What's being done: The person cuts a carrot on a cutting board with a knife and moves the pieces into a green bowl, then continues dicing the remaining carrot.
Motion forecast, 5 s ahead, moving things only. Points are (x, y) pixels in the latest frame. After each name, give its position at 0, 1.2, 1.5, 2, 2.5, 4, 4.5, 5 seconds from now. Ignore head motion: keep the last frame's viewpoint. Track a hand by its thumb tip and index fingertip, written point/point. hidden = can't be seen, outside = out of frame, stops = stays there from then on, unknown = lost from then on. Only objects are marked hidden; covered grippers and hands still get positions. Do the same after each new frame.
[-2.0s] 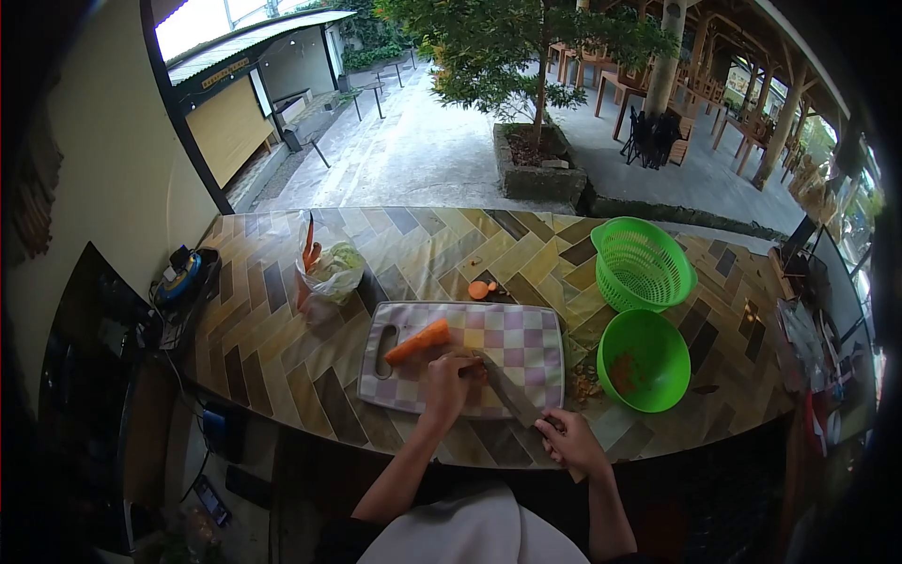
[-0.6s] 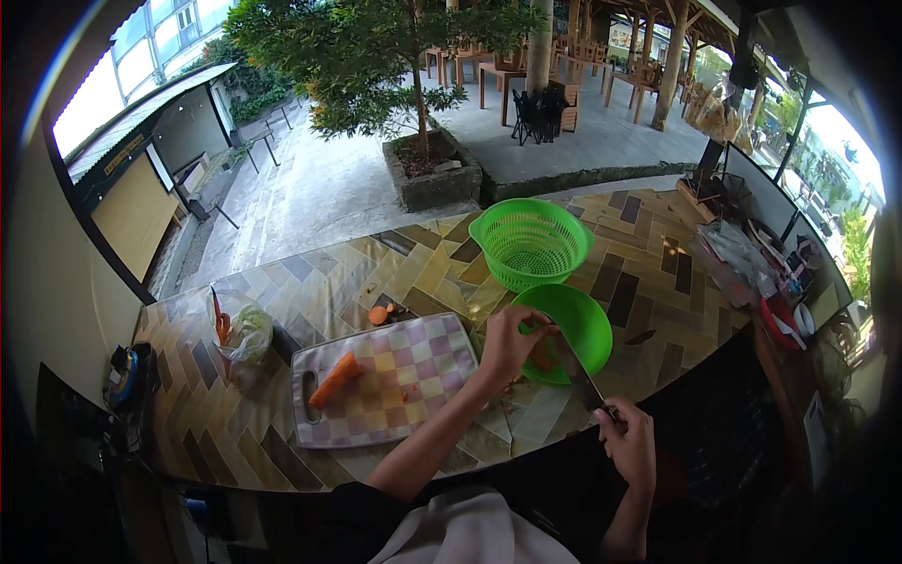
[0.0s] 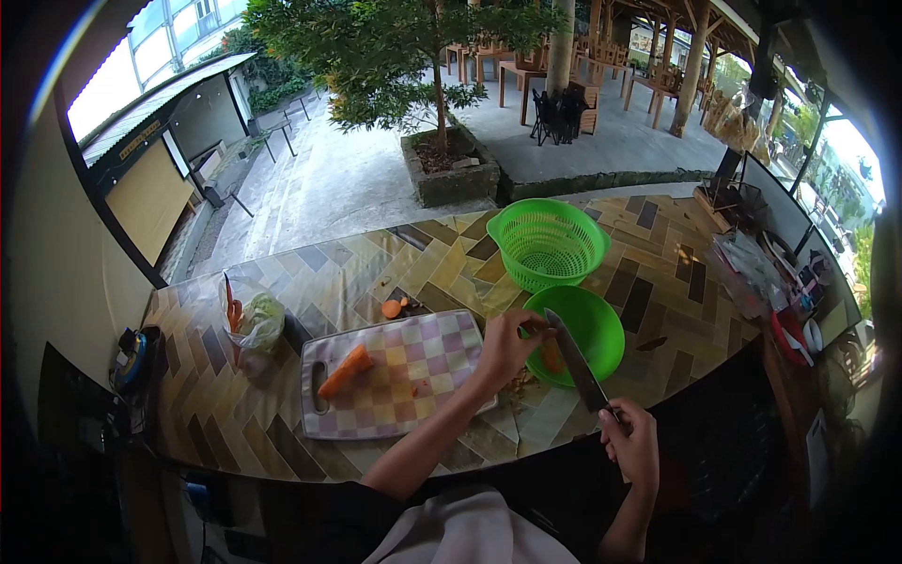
kitchen knife: (584, 376) (455, 414) (457, 416) (563, 378) (585, 381) (599, 371) (563, 367) (426, 375)
bunch of diced carrot: (420, 388) (400, 391) (403, 391) (522, 326) (549, 353) hidden hidden hidden
left hand: (546, 332)/(544, 323) (404, 393)/(405, 384) (409, 390)/(408, 382) (518, 332)/(522, 322) (543, 331)/(536, 323) (547, 335)/(546, 327) (501, 326)/(491, 308) (366, 373)/(359, 351)
right hand: (601, 413)/(603, 411) (482, 434)/(484, 437) (485, 435)/(485, 438) (584, 408)/(580, 410) (603, 414)/(611, 407) (613, 412)/(613, 414) (579, 414)/(583, 409) (455, 419)/(453, 403)

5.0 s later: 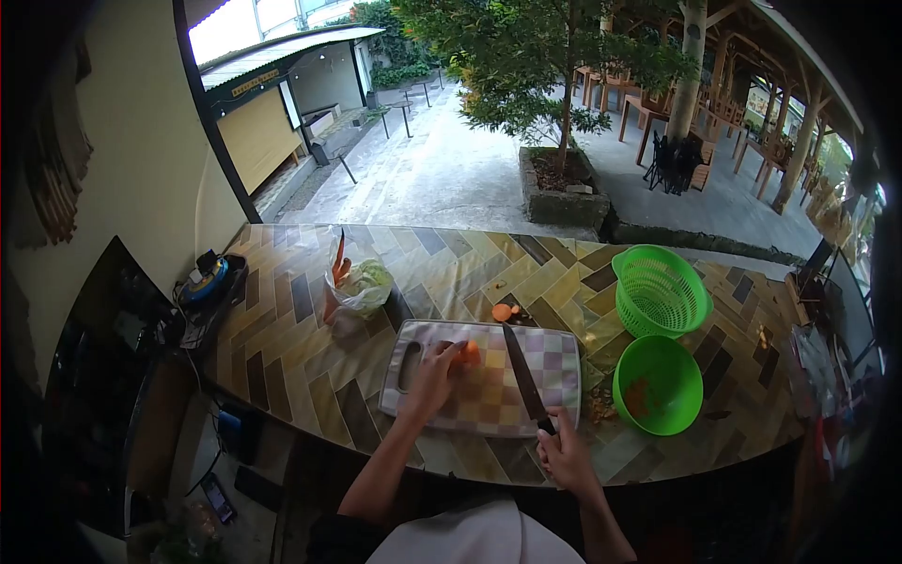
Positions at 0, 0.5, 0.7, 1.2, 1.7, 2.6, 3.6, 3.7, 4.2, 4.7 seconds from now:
kitchen knife: (527, 385) (523, 390) (524, 394) (523, 398) (525, 400) (510, 370) (520, 426) (525, 423) (551, 401) (558, 416)
large peeled carrot: (454, 358) (490, 378) (493, 378) (491, 378) (491, 378) (490, 378) (484, 376) (473, 369) (446, 369) (446, 369)
left hand: (466, 367)/(465, 344) (492, 387)/(501, 363) (492, 389)/(503, 364) (487, 392)/(502, 365) (486, 394)/(501, 364) (486, 396)/(500, 365) (490, 384)/(493, 362) (479, 378)/(481, 354) (503, 395)/(513, 371) (511, 395)/(520, 364)
right hand: (541, 434)/(543, 418) (531, 435)/(541, 432) (533, 439)/(542, 434) (529, 444)/(539, 434) (530, 443)/(541, 440) (514, 402)/(527, 404) (526, 465)/(541, 467) (534, 462)/(549, 467) (549, 443)/(556, 447) (559, 455)/(568, 464)

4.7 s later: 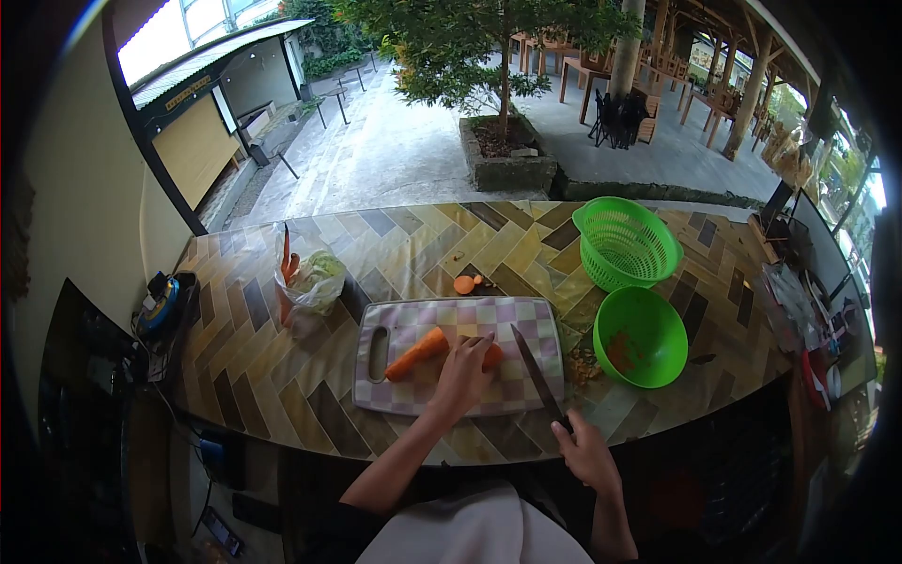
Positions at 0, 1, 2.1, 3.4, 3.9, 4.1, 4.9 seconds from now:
kitchen knife: (543, 385) (519, 384) (535, 393) (530, 393) (521, 395) (520, 391) (532, 400)
right hand: (552, 425)/(563, 432) (529, 425)/(541, 421) (547, 433)/(562, 433) (545, 431)/(559, 432) (532, 430)/(546, 429) (530, 428)/(544, 428) (549, 439)/(561, 432)

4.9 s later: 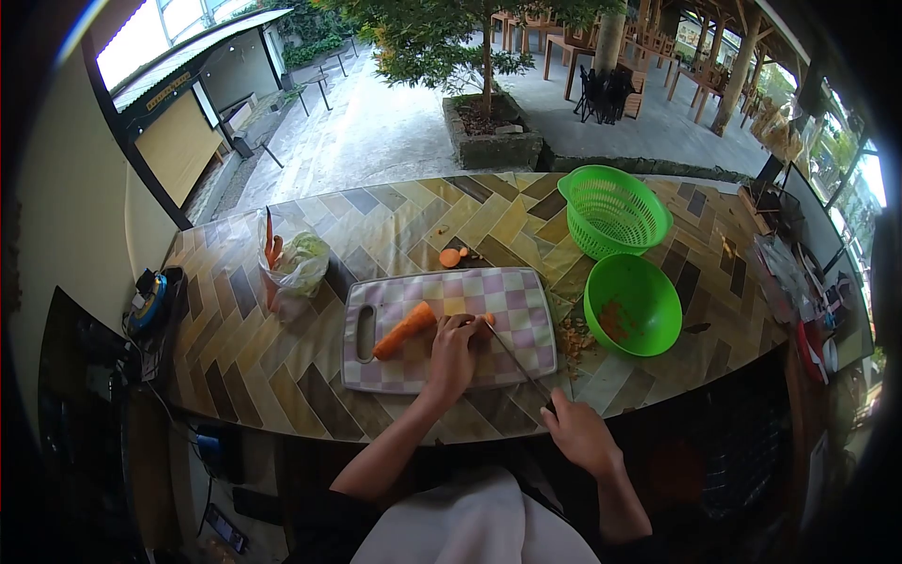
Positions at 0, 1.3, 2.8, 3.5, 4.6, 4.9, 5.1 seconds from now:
kitchen knife: (524, 372) (514, 356) (512, 361) (501, 350) (509, 368) (507, 370) (503, 358)
right hand: (544, 411)/(556, 405) (532, 390)/(544, 380) (533, 394)/(545, 401) (515, 384)/(530, 386) (526, 403)/(541, 405) (519, 406)/(535, 407) (516, 393)/(529, 392)

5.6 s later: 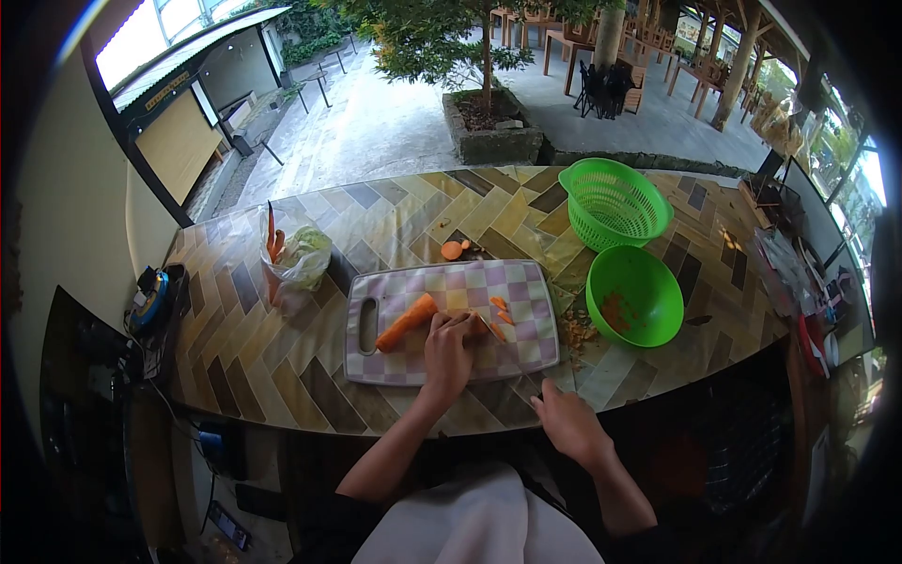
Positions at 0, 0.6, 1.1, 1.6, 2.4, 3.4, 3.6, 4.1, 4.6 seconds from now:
kitchen knife: (517, 362) (506, 357) (492, 340) (500, 348) (504, 342) (489, 338) (499, 340) stops
right hand: (532, 399)/(549, 397) (518, 394)/(533, 393) (507, 375)/(521, 372) (514, 384)/(528, 384) (519, 377)/(534, 375) (504, 369)/(518, 365) (515, 372)/(530, 371) (508, 377)/(521, 373) (516, 379)/(531, 376)

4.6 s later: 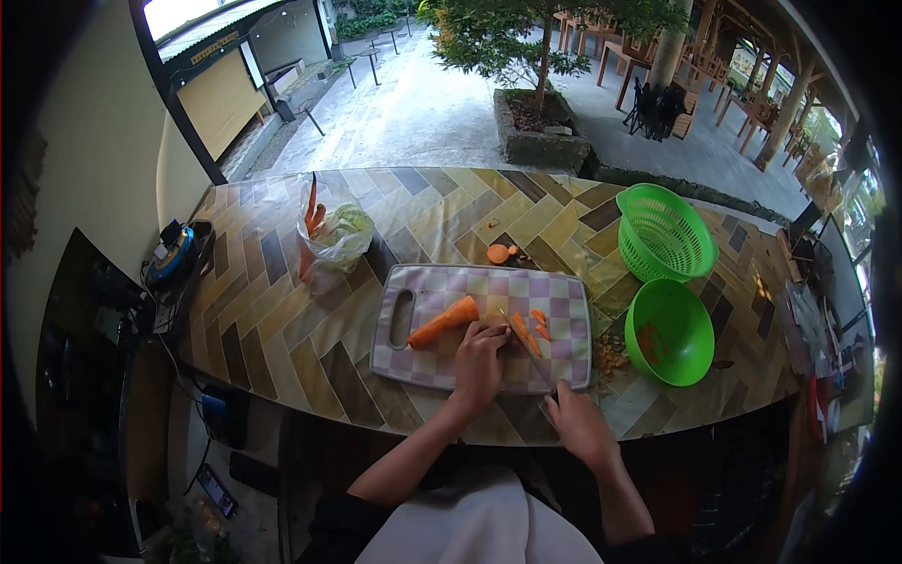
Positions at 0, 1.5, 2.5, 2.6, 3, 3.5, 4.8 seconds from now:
kitchen knife: (533, 360) (527, 358) (529, 357) (529, 357) (519, 346) (539, 345) (531, 357)
right hand: (545, 398)/(560, 396) (538, 396)/(550, 394) (538, 392)/(551, 391) (537, 393)/(550, 391) (532, 387)/(545, 385) (556, 398)/(559, 386) (549, 394)/(559, 388)

